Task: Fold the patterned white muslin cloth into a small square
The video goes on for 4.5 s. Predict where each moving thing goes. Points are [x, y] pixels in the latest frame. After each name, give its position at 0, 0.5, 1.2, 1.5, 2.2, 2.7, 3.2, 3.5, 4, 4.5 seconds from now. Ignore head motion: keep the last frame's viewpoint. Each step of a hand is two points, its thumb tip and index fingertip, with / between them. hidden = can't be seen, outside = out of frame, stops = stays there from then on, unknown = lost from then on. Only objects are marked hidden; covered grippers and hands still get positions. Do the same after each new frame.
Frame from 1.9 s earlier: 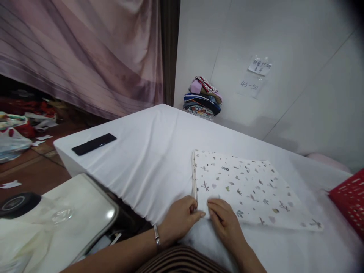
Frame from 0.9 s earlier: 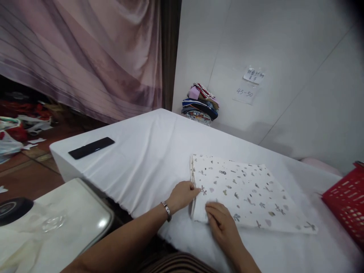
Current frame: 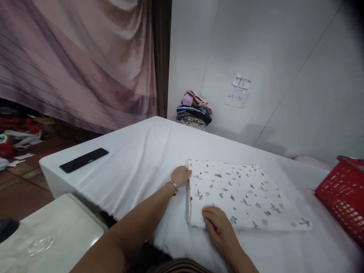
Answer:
patterned white muslin cloth: [236, 193] [233, 194] [230, 192] [227, 189] [222, 184] [205, 183] [238, 185] stops
left hand: [190, 171]/[187, 175] [193, 165]/[190, 162] [192, 159]/[192, 159] [198, 161]/[194, 161] [199, 158]/[194, 160] [181, 157]/[176, 159] [201, 172]/[196, 173] [207, 174]/[202, 174] [203, 174]/[201, 172] [203, 175]/[203, 169]
right hand: [208, 220]/[202, 216] [209, 219]/[202, 213] [209, 218]/[202, 214] [213, 215]/[208, 213] [239, 206]/[233, 205] [268, 193]/[271, 193] [287, 163]/[299, 160] [271, 183]/[277, 177] [247, 245]/[244, 225] [241, 231]/[236, 220]

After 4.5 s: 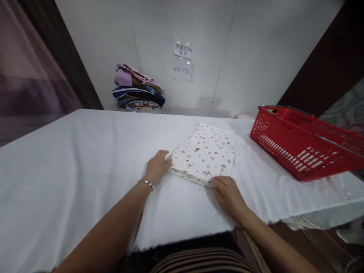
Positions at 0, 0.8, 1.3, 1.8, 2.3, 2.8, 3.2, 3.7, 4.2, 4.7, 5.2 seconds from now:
left hand: [171, 159]/[170, 153] [171, 170]/[181, 169] [174, 169]/[179, 170] [177, 171]/[178, 170] [175, 169]/[184, 168] [175, 167]/[179, 169] [172, 168]/[177, 170] [173, 172]/[178, 173] [182, 172]/[183, 174] [183, 173]/[184, 176] [183, 174]/[187, 176]
right hand: [215, 187]/[210, 182] [205, 181]/[201, 176] [208, 181]/[200, 175] [209, 176]/[202, 171] [209, 176]/[203, 171] [208, 178]/[201, 173] [205, 183]/[198, 176] [203, 183]/[197, 177] [202, 177]/[199, 178] stops

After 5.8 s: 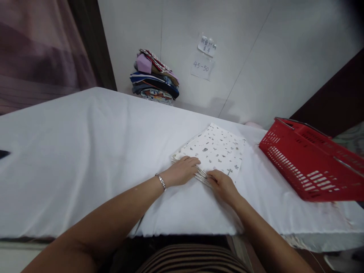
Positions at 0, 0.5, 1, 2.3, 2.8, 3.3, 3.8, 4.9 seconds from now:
patterned white muslin cloth: [212, 152] [212, 153] [212, 152] [214, 155] [214, 155] [212, 160] [210, 158] [211, 155]
left hand: [194, 172]/[193, 175] [205, 177]/[206, 180] [204, 177]/[206, 180] [176, 159]/[174, 160] [173, 157]/[172, 158] [174, 157]/[173, 156] [175, 157]/[176, 154] [175, 158]/[179, 154]
right hand: [210, 178]/[205, 176] [216, 183]/[210, 175] [213, 188]/[207, 177] [205, 191]/[201, 176] [207, 193]/[202, 177] [203, 149]/[198, 148] [197, 142]/[193, 142] [195, 141]/[191, 142]

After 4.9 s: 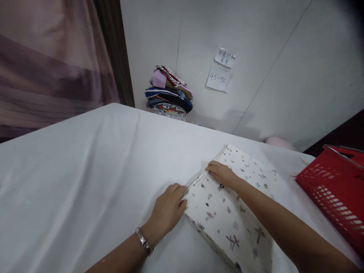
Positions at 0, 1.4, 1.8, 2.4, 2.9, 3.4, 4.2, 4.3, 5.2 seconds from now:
left hand: [183, 201]/[188, 194] [184, 201]/[191, 195] [182, 200]/[184, 203] [183, 200]/[188, 194] [184, 200]/[190, 196] [182, 200]/[185, 202] [183, 200]/[184, 201] [182, 200]/[185, 199] [180, 197]/[184, 193]
right hand: [210, 171]/[205, 172] [209, 179]/[205, 179] [207, 175]/[204, 177] [208, 177]/[205, 178] [208, 178]/[203, 178] [208, 176]/[203, 177] [209, 177]/[205, 177] [209, 176]/[206, 176] [206, 175]/[200, 173]

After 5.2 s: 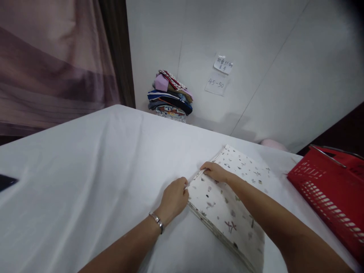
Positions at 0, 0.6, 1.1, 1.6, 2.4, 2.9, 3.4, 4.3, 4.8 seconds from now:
left hand: [184, 190]/[187, 187] [184, 193]/[198, 188] [206, 187]/[207, 176] [206, 189]/[207, 177] stops
right hand: [206, 172]/[200, 170] [203, 172]/[199, 169] [215, 163]/[210, 159] [220, 161]/[215, 160] [219, 159]/[216, 162] [218, 160]/[216, 162] [219, 162]/[216, 162] [215, 158]/[211, 160] [228, 150]/[223, 148]

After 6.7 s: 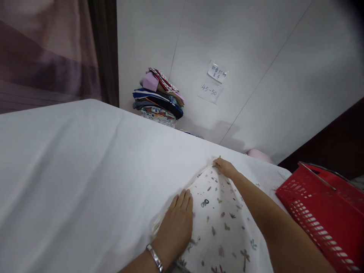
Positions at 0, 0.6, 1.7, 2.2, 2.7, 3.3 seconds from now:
right hand: [217, 165]/[213, 165] [215, 164]/[212, 165] [216, 164]/[212, 165] [216, 164]/[212, 165] [217, 163]/[214, 164] [217, 161]/[210, 157]

